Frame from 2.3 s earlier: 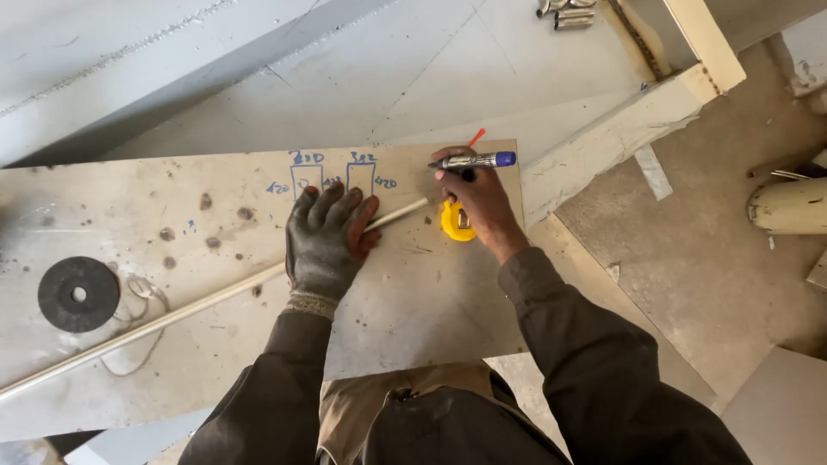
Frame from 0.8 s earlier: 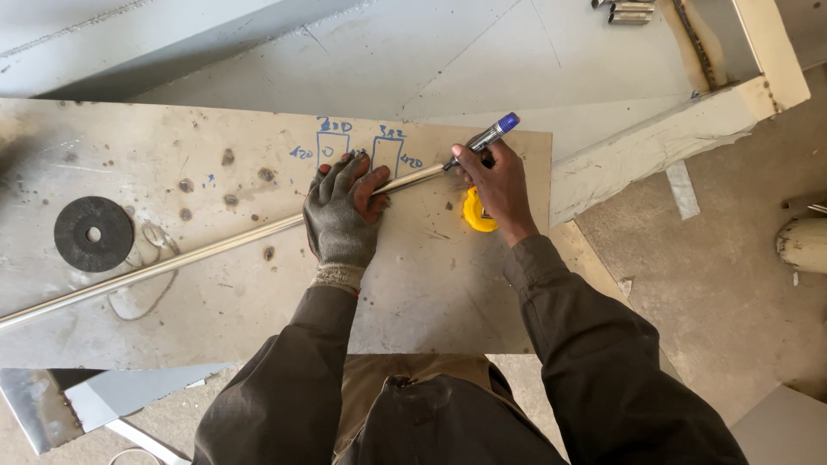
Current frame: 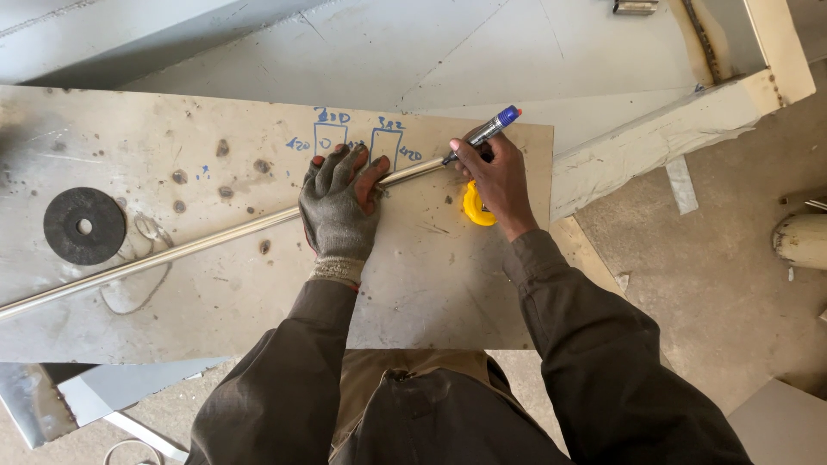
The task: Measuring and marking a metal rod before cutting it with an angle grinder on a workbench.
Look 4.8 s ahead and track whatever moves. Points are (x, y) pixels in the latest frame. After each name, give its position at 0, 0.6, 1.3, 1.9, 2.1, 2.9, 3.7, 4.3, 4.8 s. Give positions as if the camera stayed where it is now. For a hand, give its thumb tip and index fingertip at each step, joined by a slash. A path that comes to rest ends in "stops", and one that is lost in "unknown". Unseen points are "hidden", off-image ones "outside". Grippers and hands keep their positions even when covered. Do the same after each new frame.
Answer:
long metal rod: (129, 269) (130, 269) (130, 270) (122, 270) (110, 275) stops
blue marker pen: (481, 136) (478, 136) (482, 135) (506, 118) (474, 122) (428, 85) (386, 66) (418, 41) (560, 83)
blue marker cap: (508, 116) (502, 117) (509, 117) (550, 97) (481, 71) (481, 66) (459, 102) (479, 89) (574, 106)
left hand: (381, 175)/(386, 159) (380, 177)/(385, 159) (380, 177)/(385, 159) (385, 171)/(385, 141) (407, 127)/(398, 86) (426, 93)/(440, 40) (374, 17)/outside outside (342, 125)/(315, 75)
right hand: (450, 144)/(461, 150) (449, 145)/(460, 154) (454, 145)/(461, 150) (491, 118)/(485, 132) (475, 118)/(461, 143) (464, 85)/(484, 36) (442, 108)/(437, 100) (462, 95)/(461, 87) (564, 109)/(576, 103)

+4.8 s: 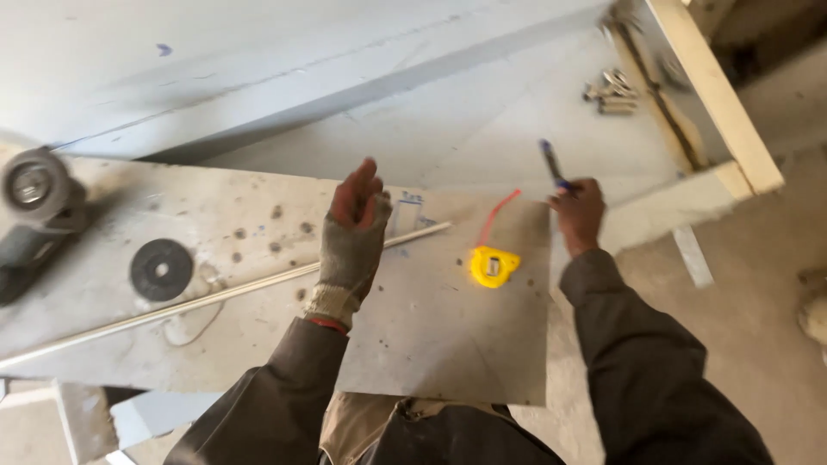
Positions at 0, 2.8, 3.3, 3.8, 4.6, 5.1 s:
long metal rod: (174, 310) (179, 372) (295, 291) (238, 249) (210, 245) (210, 245)
blue marker pen: (556, 169) (515, 182) stops
angle grinder: (31, 235) hidden hidden hidden outside outside
flap sanding disc: (34, 185) hidden hidden hidden outside outside
silver grinder lock nut: (30, 186) hidden hidden hidden (78, 444) outside
right hand: (558, 191)/(568, 186) (162, 370)/(167, 366) (317, 308)/(315, 289) (242, 265)/(231, 257) outside/(171, 463) outside

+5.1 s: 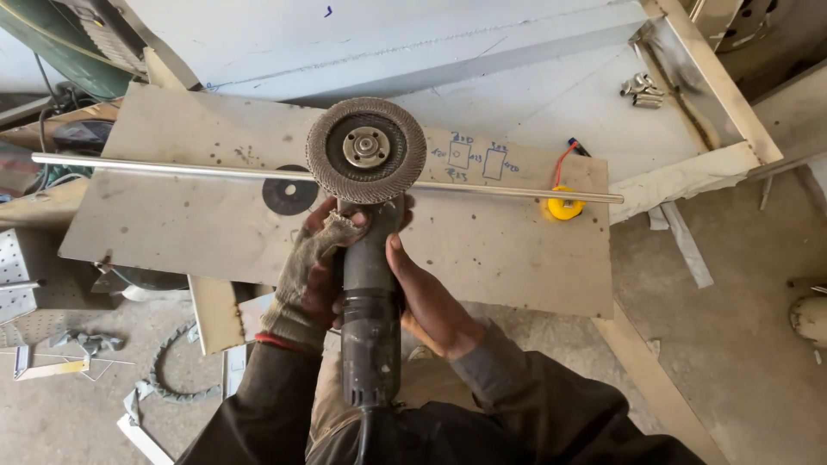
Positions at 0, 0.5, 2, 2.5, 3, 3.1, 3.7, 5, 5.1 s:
angle grinder: (371, 269) (249, 306) (89, 259) (83, 265) (103, 264) (107, 265) (127, 241) (107, 231) (100, 234)
flap sanding disc: (366, 150) (291, 202) (231, 162) (242, 184) (243, 199) (244, 205) (265, 193) (431, 119) (431, 119)
silver grinder lock nut: (366, 146) hidden (148, 146) (177, 167) (199, 183) (199, 189) hidden hidden hidden
left hand: (340, 264)/(350, 234) (312, 243)/(313, 185) (66, 212)/(170, 176) (37, 224)/(163, 173) (66, 228)/(172, 188) (74, 231)/(178, 193) (156, 196)/(197, 188) (91, 191)/(151, 179) (92, 188)/(152, 175)
right hand: (382, 244)/(343, 250) (207, 177)/(250, 155) (175, 181)/(146, 149) (214, 166)/(177, 156) (198, 202)/(183, 170) (199, 205)/(183, 172) (236, 151)/(248, 167) (292, 185)/(292, 180) (290, 184)/(293, 173)

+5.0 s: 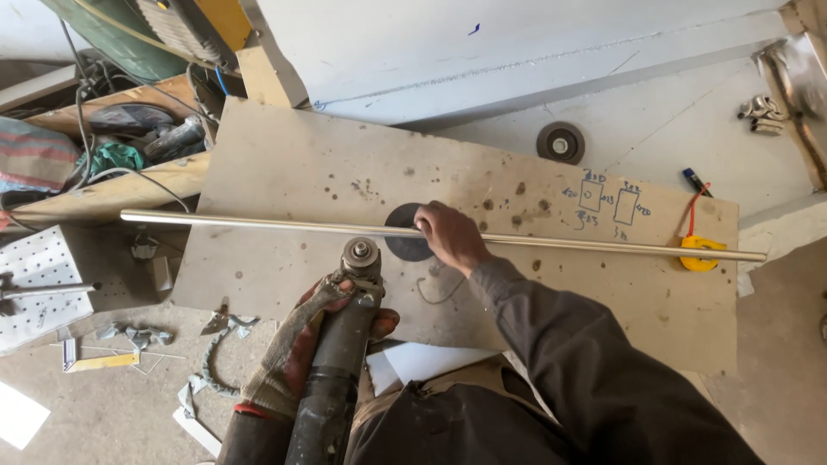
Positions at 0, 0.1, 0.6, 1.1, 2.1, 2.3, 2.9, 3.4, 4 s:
angle grinder: (339, 355) (336, 362) (350, 349) (367, 338) (410, 339) (416, 335) (412, 367) (416, 379) (414, 374)
black cutting disc: (412, 232) (410, 233) (446, 193) (451, 205) (499, 163) (457, 224) (475, 278) (486, 299) (485, 291)
silver grinder lock nut: hidden hidden hidden hidden (520, 212) (500, 263) (490, 258) (479, 251) (480, 261)
left hand: (323, 311)/(359, 275) (327, 310)/(363, 273) (327, 290)/(367, 251) (344, 287)/(375, 242) (381, 284)/(407, 228) (400, 292)/(428, 232) (386, 344)/(431, 255) (392, 348)/(441, 264) (395, 359)/(440, 260)
right hand: (421, 224)/(419, 217) (421, 224)/(422, 212) (441, 200)/(453, 185) (458, 201)/(483, 176) (518, 170)/(521, 179) (484, 215)/(487, 228) (552, 232)/(561, 225) (465, 267)/(475, 231) (500, 266)/(486, 250)

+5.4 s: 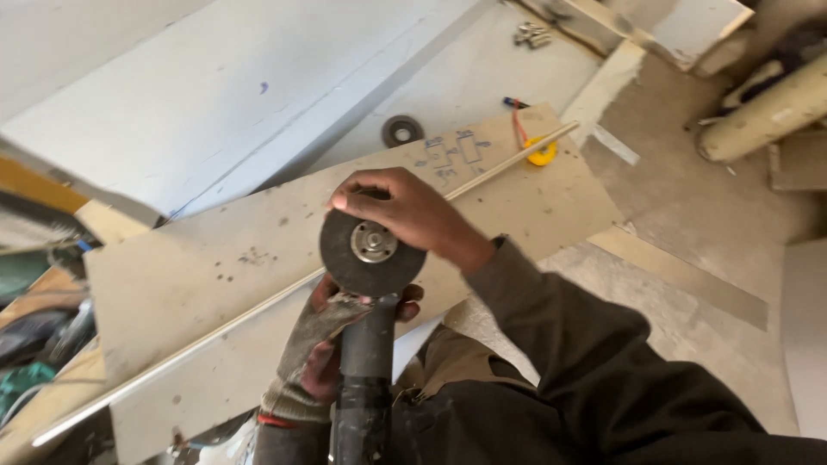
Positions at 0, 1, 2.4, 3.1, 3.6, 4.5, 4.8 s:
long metal rod: (329, 267) (329, 267) (399, 250) (370, 233) (370, 233) (370, 233) (376, 229)
yellow tape measure: (540, 151) (540, 151) (540, 151) (533, 146) (481, 112) (439, 114) (439, 114)
angle grinder: (367, 355) (619, 234) (744, 121) (672, 158) (700, 160) (617, 128) (663, 132)
black cutting disc: (372, 242) (628, 145) (723, 72) (638, 110) (665, 115) (600, 70) (623, 88)
silver grinder lock nut: (373, 242) (648, 135) (717, 72) (632, 111) (659, 116) (595, 70) (619, 89)
left hand: (339, 288)/(357, 211) (650, 158)/(620, 116) (525, 183)/(524, 179) (555, 139)/(536, 107) (532, 89)/(502, 73) (638, 186)/(599, 153) (544, 181)/(531, 152)
right hand: (339, 202)/(331, 201) (612, 101)/(594, 105) (751, 109)/(717, 125) (669, 142)/(653, 148) (694, 144)/(676, 156) (606, 106)/(602, 114) (647, 119)/(644, 125)

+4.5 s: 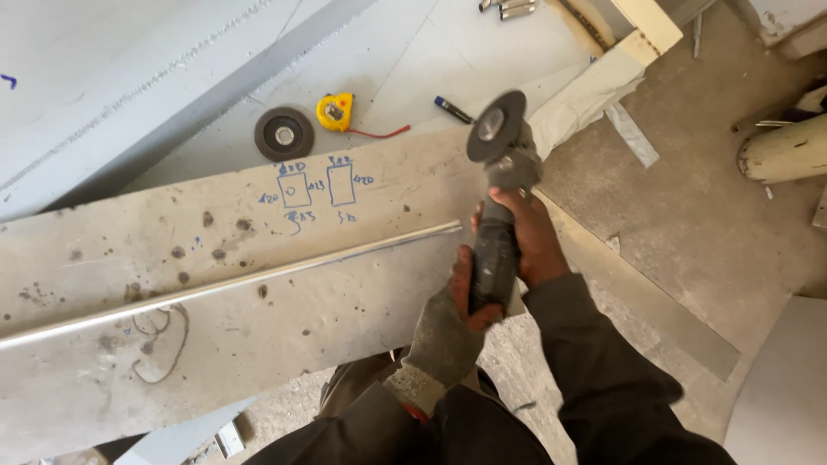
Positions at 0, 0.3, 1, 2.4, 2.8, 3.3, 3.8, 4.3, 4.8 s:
long metal rod: (149, 305) (160, 293) (171, 287) (162, 294) (167, 292) (168, 289) (163, 290) (158, 291) (157, 294)
angle grinder: (500, 220) (555, 246) hidden (534, 276) (527, 271) (527, 277) (527, 275) stops
black cutting disc: (496, 125) (525, 160) hidden (470, 220) (466, 213) stops
silver grinder lock nut: (490, 124) (518, 160) hidden (465, 221) (461, 215) stops
left hand: (502, 308)/(467, 248) (414, 250)/(404, 208) (401, 230)/(392, 220) (394, 234)/(390, 228) (386, 229)/(395, 228) (395, 229)/(392, 220) (397, 236)/(390, 223) (397, 233)/(394, 219) (399, 232)/(395, 219)
right hand: (488, 186)/(490, 190) (535, 223)/(541, 221) unknown

